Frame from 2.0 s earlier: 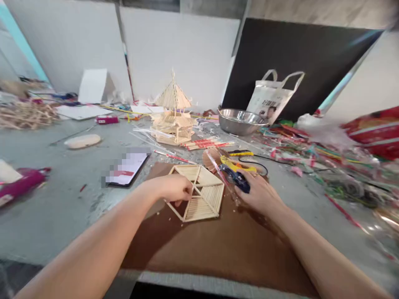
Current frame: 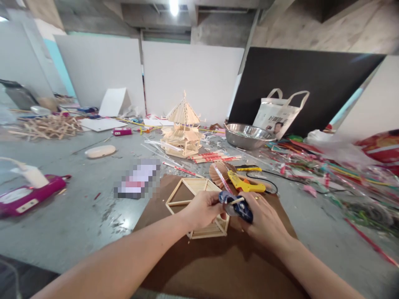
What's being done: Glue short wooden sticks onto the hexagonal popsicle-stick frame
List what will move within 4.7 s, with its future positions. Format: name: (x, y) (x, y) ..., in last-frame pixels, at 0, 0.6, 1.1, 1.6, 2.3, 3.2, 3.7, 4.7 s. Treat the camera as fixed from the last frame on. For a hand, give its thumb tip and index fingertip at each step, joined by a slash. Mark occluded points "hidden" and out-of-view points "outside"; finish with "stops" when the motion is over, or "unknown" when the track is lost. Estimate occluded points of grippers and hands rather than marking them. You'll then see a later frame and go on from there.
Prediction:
right hand: (241, 214)/(237, 198) (243, 215)/(237, 204) (244, 216)/(238, 207) (241, 214)/(238, 207) (244, 214)/(237, 199) (242, 212)/(238, 194) (241, 213)/(239, 194) (243, 216)/(240, 208)

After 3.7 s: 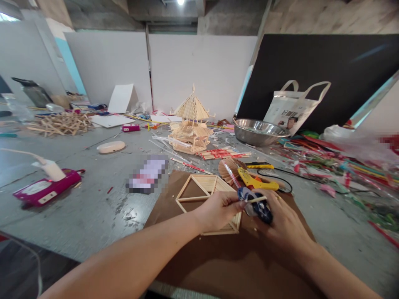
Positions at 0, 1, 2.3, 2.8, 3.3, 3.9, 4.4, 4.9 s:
dark blue hand cutter: (256, 205) (252, 206) (251, 209) (250, 212) (253, 202) stops
short wooden stick: (256, 200) (251, 198) (255, 207) (253, 208) (253, 196) (250, 194) stops
left hand: (250, 204)/(246, 214) (246, 204)/(248, 212) (247, 209)/(236, 218) (245, 215)/(234, 219) (249, 205)/(244, 206) (233, 200)/(238, 202) stops
right hand: (255, 212)/(252, 193) (257, 215)/(253, 207) (254, 219)/(248, 195) (255, 221)/(248, 205) (260, 214)/(255, 203) (254, 213)/(251, 201) (255, 213)/(250, 196) (254, 212)/(249, 194)

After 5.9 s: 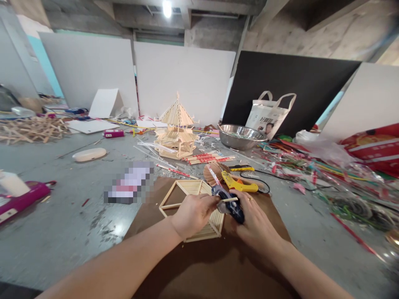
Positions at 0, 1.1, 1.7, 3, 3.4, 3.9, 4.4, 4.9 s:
short wooden stick: (228, 200) (230, 202) (229, 202) (231, 203) (231, 203) (230, 200) (227, 195) (222, 190)
left hand: (214, 204)/(220, 202) (216, 207)/(221, 205) (216, 207)/(220, 205) (227, 208)/(226, 218) (227, 209)/(230, 216) (224, 206)/(225, 215) (223, 202)/(220, 211) (217, 196)/(216, 207)
right hand: (239, 217)/(229, 193) (241, 216)/(230, 190) (236, 215)/(229, 192) (235, 218)/(229, 198) (237, 218)/(231, 204) (239, 219)/(233, 209) stops

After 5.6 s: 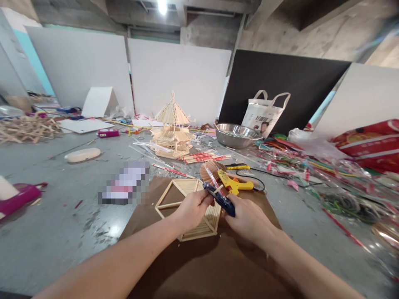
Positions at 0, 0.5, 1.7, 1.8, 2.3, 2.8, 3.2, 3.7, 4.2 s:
dark blue hand cutter: (221, 200) (214, 191) (222, 196) (222, 195) stops
short wooden stick: (217, 189) (209, 182) (219, 190) (219, 189) (217, 188) (219, 190) stops
left hand: (212, 196)/(212, 206) (205, 187)/(207, 192) (213, 192)/(209, 203) (214, 193)/(210, 205) (207, 194)/(211, 193) (213, 195)/(213, 203) (212, 197)/(212, 204) (210, 200)/(211, 199) (208, 199)/(210, 201)
right hand: (230, 214)/(228, 209) (221, 203)/(216, 196) (230, 208)/(219, 188) (230, 208)/(219, 187) (229, 207)/(219, 187) (232, 208)/(219, 184) (233, 208)/(219, 181) stops

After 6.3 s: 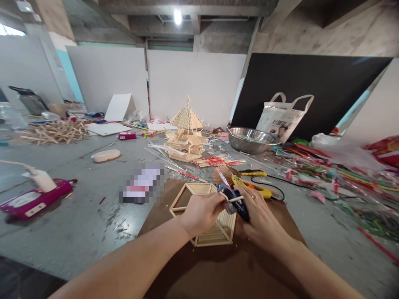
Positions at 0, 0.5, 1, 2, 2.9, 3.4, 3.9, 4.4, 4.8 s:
short wooden stick: (234, 199) (234, 199) (236, 199) (231, 191) stops
left hand: (223, 204)/(224, 207) (224, 203)/(226, 206) (231, 204)/(227, 214) (228, 198)/(225, 207) (227, 202)/(231, 204) (227, 201)/(231, 202) (228, 201)/(231, 204) (227, 200)/(228, 205) (225, 200)/(227, 205)
right hand: (246, 215)/(233, 188) (246, 217)/(231, 188) (249, 216)/(233, 188) (248, 214)/(237, 187) (250, 216)/(237, 196) (250, 218)/(236, 200) (248, 218)/(239, 209) (242, 218)/(240, 216) (241, 219)/(239, 215)

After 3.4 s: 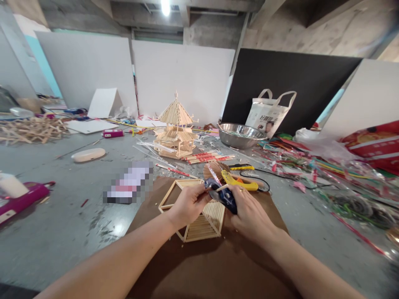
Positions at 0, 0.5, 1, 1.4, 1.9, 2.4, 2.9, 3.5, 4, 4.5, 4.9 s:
left hand: (214, 195)/(218, 195) (215, 195)/(218, 198) (214, 194)/(216, 199) (212, 194)/(216, 199) (213, 194)/(212, 203) (214, 193)/(212, 201) (213, 194)/(212, 203) (213, 194)/(215, 198) (213, 195)/(214, 198) (214, 195)/(216, 200) (217, 195)/(215, 203)
right hand: (237, 210)/(224, 193) (235, 210)/(226, 202) (229, 211)/(227, 209) (229, 211)/(227, 208) (226, 210)/(226, 208) (228, 210)/(227, 207) (228, 211)/(226, 208) (231, 210)/(222, 195) stops

